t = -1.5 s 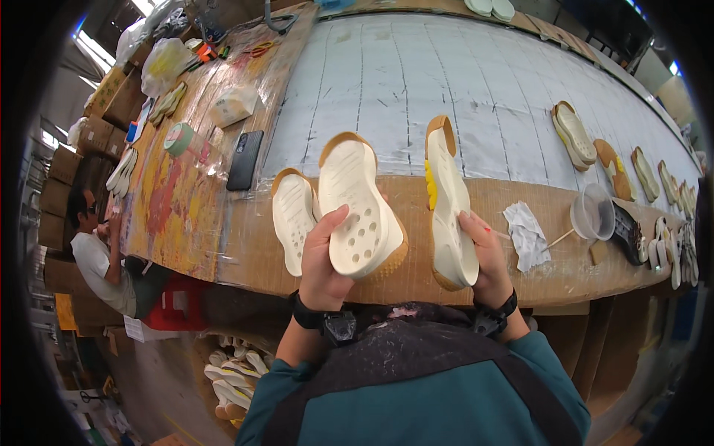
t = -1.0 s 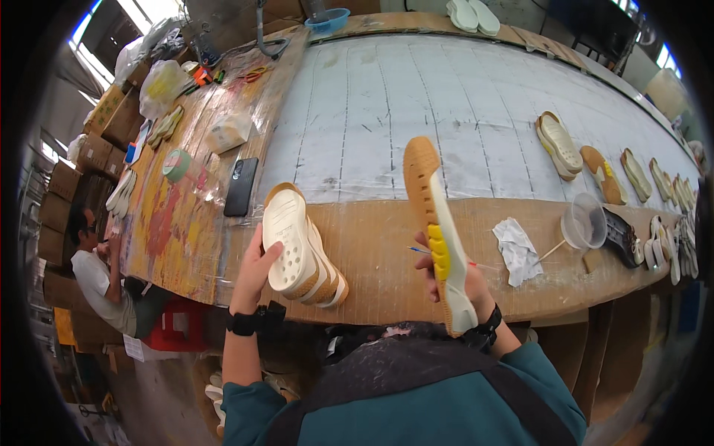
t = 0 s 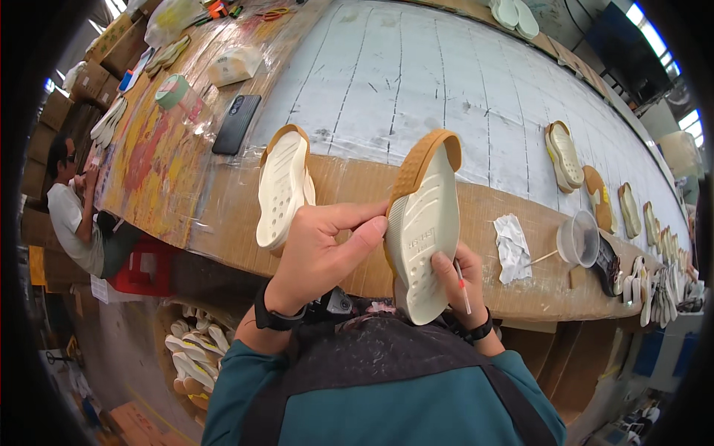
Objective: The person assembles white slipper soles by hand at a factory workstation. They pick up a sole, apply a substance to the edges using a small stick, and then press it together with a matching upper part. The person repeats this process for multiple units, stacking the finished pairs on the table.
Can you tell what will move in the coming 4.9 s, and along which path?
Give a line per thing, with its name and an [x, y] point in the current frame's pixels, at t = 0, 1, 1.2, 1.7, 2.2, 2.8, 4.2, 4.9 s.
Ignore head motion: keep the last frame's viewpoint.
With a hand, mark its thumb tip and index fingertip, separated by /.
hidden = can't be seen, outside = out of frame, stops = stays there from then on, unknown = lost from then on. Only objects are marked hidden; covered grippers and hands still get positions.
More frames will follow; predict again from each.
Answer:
white and tan shoe sole: [424, 227] [416, 235] [416, 235] [406, 233] [396, 230] [387, 223] [450, 193] [621, 362]
thin pen-like stick: [462, 287] [456, 291] [456, 290] [453, 290] [458, 225] [485, 286] hidden hidden
left hand: [380, 225]/[387, 210] [407, 257]/[422, 198] [413, 249]/[424, 198] [405, 233]/[418, 196] [337, 207]/[415, 190] [322, 176]/[405, 166] [396, 185]/[412, 177] [398, 219]/[401, 221]
right hand: [435, 256]/[423, 245] [427, 267]/[413, 260] [426, 266]/[413, 261] [421, 262]/[410, 255] [487, 258]/[448, 223] [436, 249]/[423, 231] [459, 237]/[452, 223] [576, 164]/[574, 160]

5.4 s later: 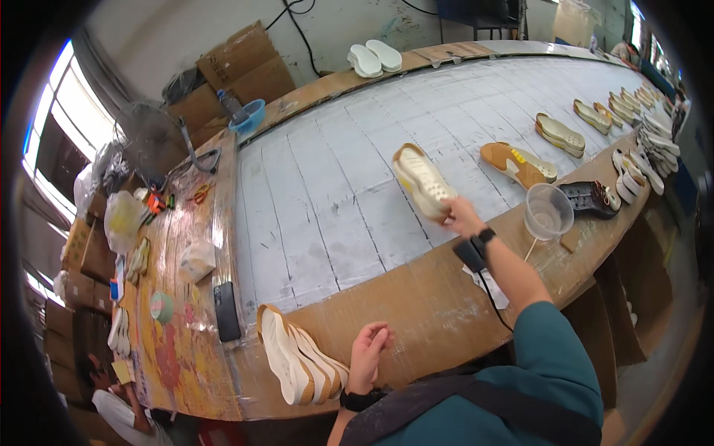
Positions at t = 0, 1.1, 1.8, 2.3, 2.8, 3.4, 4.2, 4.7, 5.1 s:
white and tan shoe sole: [283, 356] [283, 356] [283, 356] [283, 356] [283, 356] [283, 356] [304, 407] outside hidden
stack of white and tan soles: [320, 365] [320, 365] [320, 365] [320, 365] [320, 365] [320, 365] [331, 406] outside hidden
pair of white and tan soles: [424, 183] [382, 294] [360, 317] [356, 331] [335, 348] [264, 337] [285, 366] [270, 426] hidden
thin pen-like stick: hidden hidden [436, 322] [452, 341] [457, 324] hidden hidden hidden hidden
left hand: [384, 331]/[383, 320] [397, 333]/[375, 304] [339, 324]/[360, 299] [343, 327]/[363, 304] [325, 336]/[357, 298] [249, 344]/[262, 335] [268, 396]/[271, 380] outside outside
right hand: [443, 200]/[442, 197] [427, 318]/[409, 304] [404, 355]/[405, 285] [431, 370]/[418, 328] [434, 321]/[422, 317] [335, 347]/[331, 332] [310, 349]/[308, 357] [274, 423]/[277, 425] [297, 442]/[303, 437]

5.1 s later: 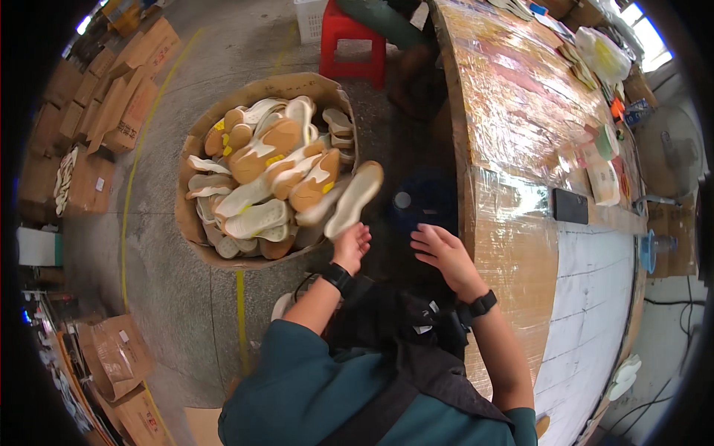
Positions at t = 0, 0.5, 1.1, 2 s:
thin pen-like stick: hidden [487, 296] [503, 268] [518, 262]
left hand: [358, 224]/[363, 224] [352, 213]/[339, 197] [339, 234]/[333, 227] [356, 240]/[339, 228]
right hand: [429, 229]/[420, 226] [479, 270]/[464, 260] [509, 241]/[511, 230] [518, 236]/[511, 229]

